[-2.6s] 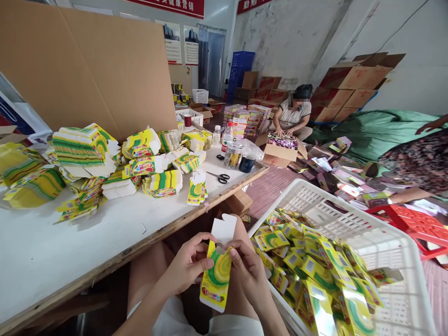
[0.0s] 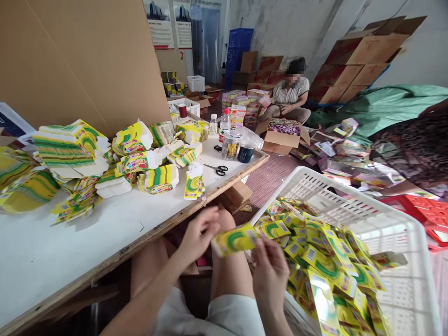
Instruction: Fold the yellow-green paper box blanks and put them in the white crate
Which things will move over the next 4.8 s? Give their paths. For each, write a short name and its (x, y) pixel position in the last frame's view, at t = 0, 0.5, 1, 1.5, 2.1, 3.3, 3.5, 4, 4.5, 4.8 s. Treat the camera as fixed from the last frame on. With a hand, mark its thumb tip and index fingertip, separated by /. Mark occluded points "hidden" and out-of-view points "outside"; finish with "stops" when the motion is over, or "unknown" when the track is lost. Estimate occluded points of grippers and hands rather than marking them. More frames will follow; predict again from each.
yellow-green paper box: (235, 241) (332, 246) stops
yellow-green paper box: hidden (190, 187) (207, 243) (210, 249) (207, 245) (214, 265) (213, 267) (214, 266) (215, 268) (214, 272)
left hand: (217, 221)/(216, 209) (191, 198)/(191, 200) (202, 246)/(217, 240) (196, 239)/(217, 234) (207, 238)/(214, 235) (214, 258)/(215, 234) (213, 260)/(217, 235) (215, 260)/(217, 235) (218, 258)/(218, 237) (219, 244)/(225, 241)
right hand: (259, 238)/(259, 236) (237, 241)/(237, 237) (220, 245)/(219, 238) (222, 244)/(221, 244) (215, 248)/(214, 247) (224, 249)/(219, 237) (218, 249)/(217, 237) (217, 250)/(217, 237) (222, 247)/(219, 240) (225, 248)/(225, 243)

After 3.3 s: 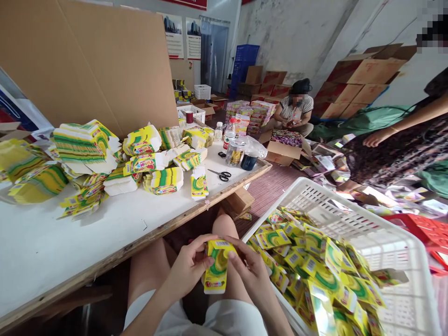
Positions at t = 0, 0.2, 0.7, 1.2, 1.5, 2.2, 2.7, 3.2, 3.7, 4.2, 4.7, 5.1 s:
yellow-green paper box: hidden hidden hidden hidden hidden hidden (212, 204) (215, 249) (212, 250) (217, 252) (218, 267) (215, 264)
left hand: (217, 258)/(219, 236) (216, 261)/(220, 237) (218, 261)/(220, 237) (221, 259)/(221, 240) (222, 246)/(228, 244) (193, 192)/(189, 189) (203, 217)/(201, 223) (207, 256)/(225, 241) (213, 251)/(221, 243) (212, 252)/(207, 225) (217, 272)/(212, 231) (214, 263)/(219, 238)
right hand: (227, 250)/(222, 239) (220, 251)/(220, 239) (219, 253)/(219, 240) (225, 248)/(222, 242) (228, 250)/(228, 246) (244, 246)/(242, 244) (236, 244)/(237, 240) (221, 253)/(221, 249) (220, 255)/(218, 251) (222, 254)/(227, 233) (230, 248)/(228, 237) (222, 251)/(220, 237)

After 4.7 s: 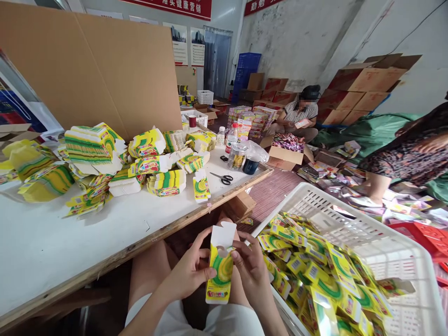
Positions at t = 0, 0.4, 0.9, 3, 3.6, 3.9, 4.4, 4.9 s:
small stack of yellow-green box blanks: (202, 188) (202, 188) (202, 188) (197, 184) (194, 188) (190, 184) (196, 192) (196, 189)
left hand: (220, 273)/(215, 233) (216, 265)/(222, 240) (215, 265)/(220, 239) (197, 186)/(197, 184) (194, 185)/(197, 184) (190, 182)/(196, 183) (197, 188)/(199, 188) (196, 188)/(197, 186)
right hand: (232, 250)/(230, 239) (224, 253)/(222, 239) (224, 255)/(222, 240) (202, 185)/(204, 182) (206, 199)/(203, 203) (227, 211)/(227, 218) (235, 170)/(237, 167) (201, 194)/(203, 191)

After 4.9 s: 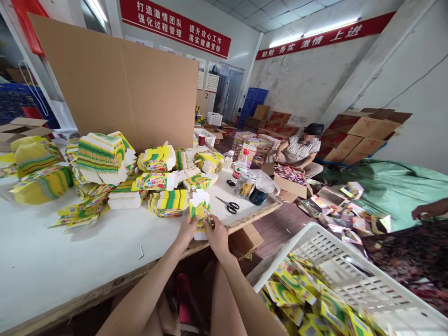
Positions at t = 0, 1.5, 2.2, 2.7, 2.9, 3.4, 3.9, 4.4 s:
small stack of yellow-green box blanks: (200, 214) (204, 223) (204, 217) (207, 220) stops
yellow-green paper box: hidden (218, 285) (232, 282) (220, 277) (215, 287) (212, 331) (210, 325) (211, 327)
left hand: (200, 212)/(201, 210) (221, 284)/(225, 278) (199, 231)/(206, 226) (217, 278)/(202, 248) (212, 286)/(200, 257) (212, 319)/(215, 307) (209, 308)/(214, 287) (212, 312)/(215, 283)
right hand: (204, 220)/(207, 216) (223, 293)/(219, 290) (238, 290)/(238, 295) (226, 287)/(224, 285) (223, 295)/(225, 275) (227, 312)/(218, 309) (229, 312)/(219, 291) (217, 306)/(218, 283)

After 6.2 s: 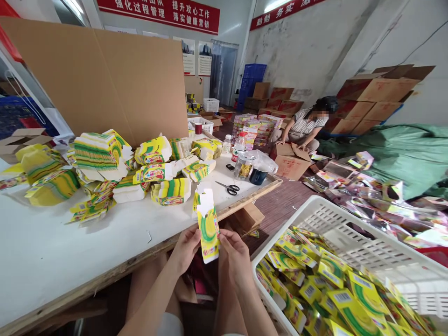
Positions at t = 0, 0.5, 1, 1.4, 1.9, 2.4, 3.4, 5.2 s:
yellow-green paper box: (208, 231) (209, 249) (216, 275) (221, 290) (218, 285) (220, 288) hidden hidden
left hand: (200, 228)/(210, 223) (208, 242)/(214, 239) (214, 268)/(211, 241) (222, 286)/(220, 269) (219, 274)/(218, 251) (222, 275)/(220, 252) (212, 215)/(208, 202) (220, 262)/(212, 236)
right hand: (222, 231)/(216, 231) (217, 252)/(213, 258) unknown

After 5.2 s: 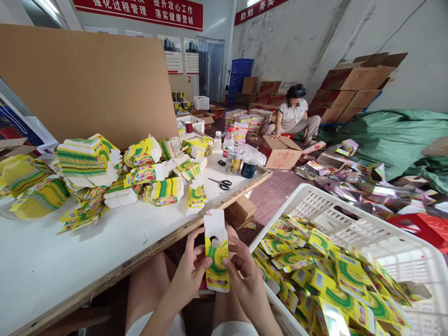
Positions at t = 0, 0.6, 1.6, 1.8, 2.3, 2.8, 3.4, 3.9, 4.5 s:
yellow-green paper box: (217, 258) (221, 285) (220, 278) (232, 250) hidden hidden hidden hidden hidden
yellow-green paper box: hidden hidden hidden hidden hidden (198, 220) (195, 243) (205, 256) (207, 268)
left hand: (211, 254)/(204, 231) (218, 275)/(213, 241) (221, 270)/(218, 245) (219, 256)/(213, 230) (200, 249)/(199, 232) (183, 231)/(189, 219) (193, 236)/(198, 229) (201, 252)/(199, 234) (206, 259)/(205, 237)

